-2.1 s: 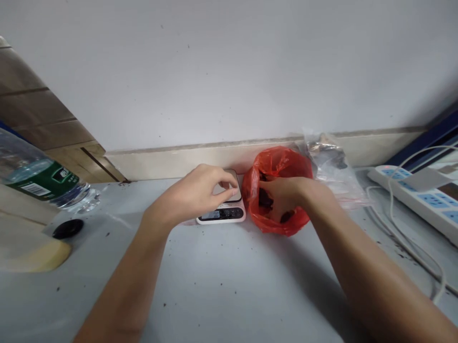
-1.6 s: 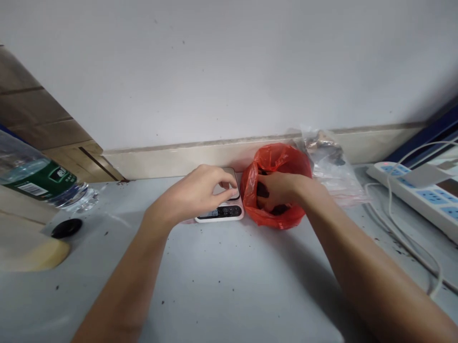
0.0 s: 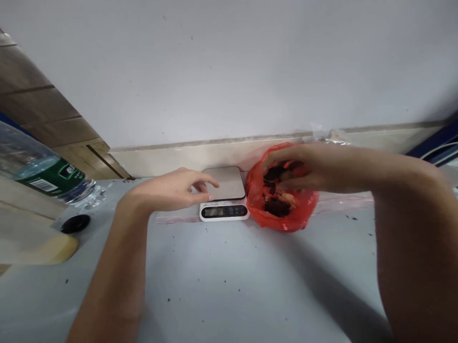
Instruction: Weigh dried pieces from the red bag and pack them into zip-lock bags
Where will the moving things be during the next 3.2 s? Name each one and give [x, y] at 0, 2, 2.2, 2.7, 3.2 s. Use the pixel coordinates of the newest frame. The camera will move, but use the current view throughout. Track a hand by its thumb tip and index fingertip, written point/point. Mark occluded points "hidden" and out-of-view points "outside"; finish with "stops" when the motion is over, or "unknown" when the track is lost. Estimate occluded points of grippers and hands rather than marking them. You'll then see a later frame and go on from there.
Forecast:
bunch of dark brown dried pieces: [278, 174] [221, 183] stops
left hand: [212, 195]/[216, 189] [190, 226]/[191, 209] [191, 225]/[191, 209] [188, 225]/[189, 208] [176, 217]/[181, 215]
right hand: [278, 182]/[258, 179] [273, 187]/[272, 191] [276, 179]/[277, 184] [220, 182]/[216, 185] [231, 165]/[231, 169]

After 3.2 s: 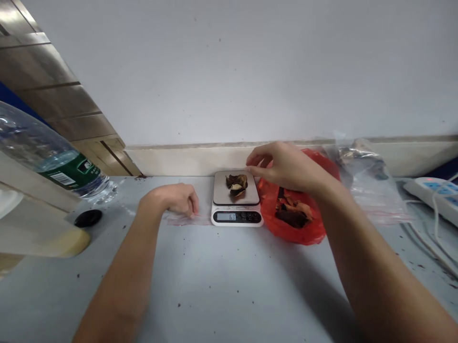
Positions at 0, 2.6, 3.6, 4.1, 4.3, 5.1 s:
clear zip-lock bag: [188, 213] [196, 202] stops
left hand: [189, 219]/[193, 217] [212, 215]/[211, 180] [204, 212]/[204, 177] [206, 213]/[207, 178] stops
right hand: [249, 169]/[248, 173] [250, 180]/[244, 181] [253, 165]/[251, 167] [248, 170]/[247, 172] [240, 180]/[236, 181] [256, 165]/[249, 168]

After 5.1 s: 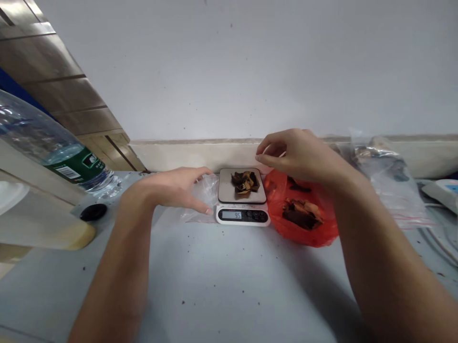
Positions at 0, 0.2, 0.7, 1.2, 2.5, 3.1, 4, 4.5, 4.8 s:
clear zip-lock bag: [202, 197] [202, 197] [204, 197] [206, 197] [219, 191] [211, 184] [205, 194] [217, 184] [237, 194]
bunch of dark brown dried pieces: [245, 183] [245, 183] [242, 180] [242, 183] [240, 177] [207, 193] [199, 205] [215, 204] [242, 217]
left hand: [212, 210]/[214, 178] [212, 209]/[214, 178] [216, 210]/[214, 184] [222, 217]/[219, 179] [249, 204]/[233, 186] [231, 182]/[223, 156] [232, 200]/[221, 184] [237, 185]/[232, 153] [231, 164]/[227, 167]
right hand: [265, 162]/[258, 165] [252, 166]/[249, 165] [235, 195]/[238, 169] [246, 194]/[238, 185] [237, 188]/[228, 189] [238, 163]/[232, 162] [256, 181]/[240, 178] [246, 172]/[230, 176] [237, 174]/[245, 171]

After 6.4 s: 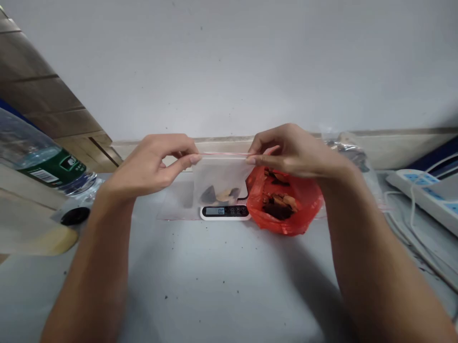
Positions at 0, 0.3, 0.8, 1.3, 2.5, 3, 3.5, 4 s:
clear zip-lock bag: [222, 181] [224, 181] [222, 179] [307, 150] [348, 166] stops
bunch of dark brown dried pieces: [220, 195] [223, 195] [220, 193] [278, 156] [349, 151] stops
left hand: [200, 157]/[192, 167] [200, 156]/[194, 168] [224, 151]/[217, 163] [270, 161]/[271, 169] [290, 186]/[285, 192] [230, 190]/[219, 201] [226, 190]/[217, 198] [220, 188]/[216, 191]
right hand: [245, 162]/[255, 166] [248, 163]/[260, 167] [233, 170]/[246, 173] [341, 113]/[301, 125] [382, 130]/[339, 134] [280, 212]/[273, 200] [274, 206]/[262, 195] unknown

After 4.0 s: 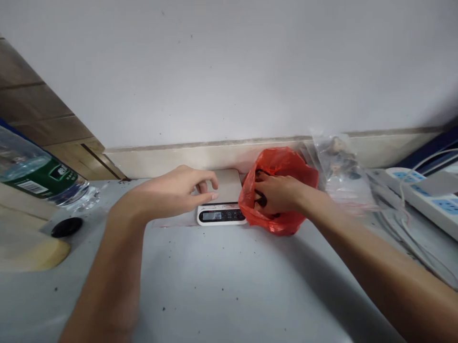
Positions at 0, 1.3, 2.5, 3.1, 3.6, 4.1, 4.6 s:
clear zip-lock bag: [175, 222] [175, 222] [176, 217] [163, 208] [174, 202] [177, 206] [175, 208]
left hand: [216, 195]/[212, 197] [200, 202]/[199, 194] [186, 228]/[190, 211] [168, 205]/[179, 201] [183, 198]/[190, 187] [172, 204]/[190, 193] [166, 205]/[191, 194]

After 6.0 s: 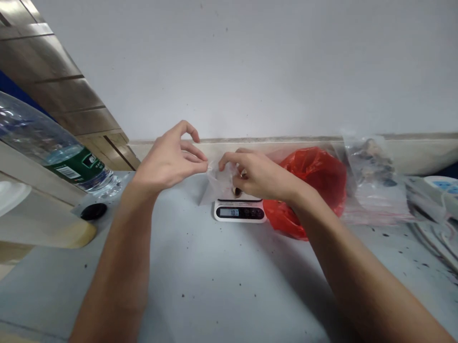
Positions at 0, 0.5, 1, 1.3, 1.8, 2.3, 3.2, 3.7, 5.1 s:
clear zip-lock bag: [218, 183] [232, 173] [222, 167] [222, 164] [210, 180] [215, 185] [218, 187] [214, 185] [208, 176]
bunch of brown and tan dried pieces: [238, 189] [238, 189] [238, 189] [238, 189] [235, 178] [238, 179] [241, 179] [240, 179] [198, 195]
left hand: [210, 167]/[200, 143] [240, 209]/[236, 135] [231, 185]/[229, 149] [231, 181]/[225, 154] [216, 195]/[209, 172] [221, 201]/[215, 175] [226, 204]/[221, 176] [222, 202]/[218, 174] [220, 182]/[218, 156]
right hand: [240, 181]/[218, 176] [230, 175]/[224, 168] [246, 171]/[235, 173] [237, 160]/[238, 158] [227, 200]/[232, 178] [241, 194]/[232, 188] [240, 193]/[229, 179] [241, 190]/[230, 177] [243, 157]/[239, 153]

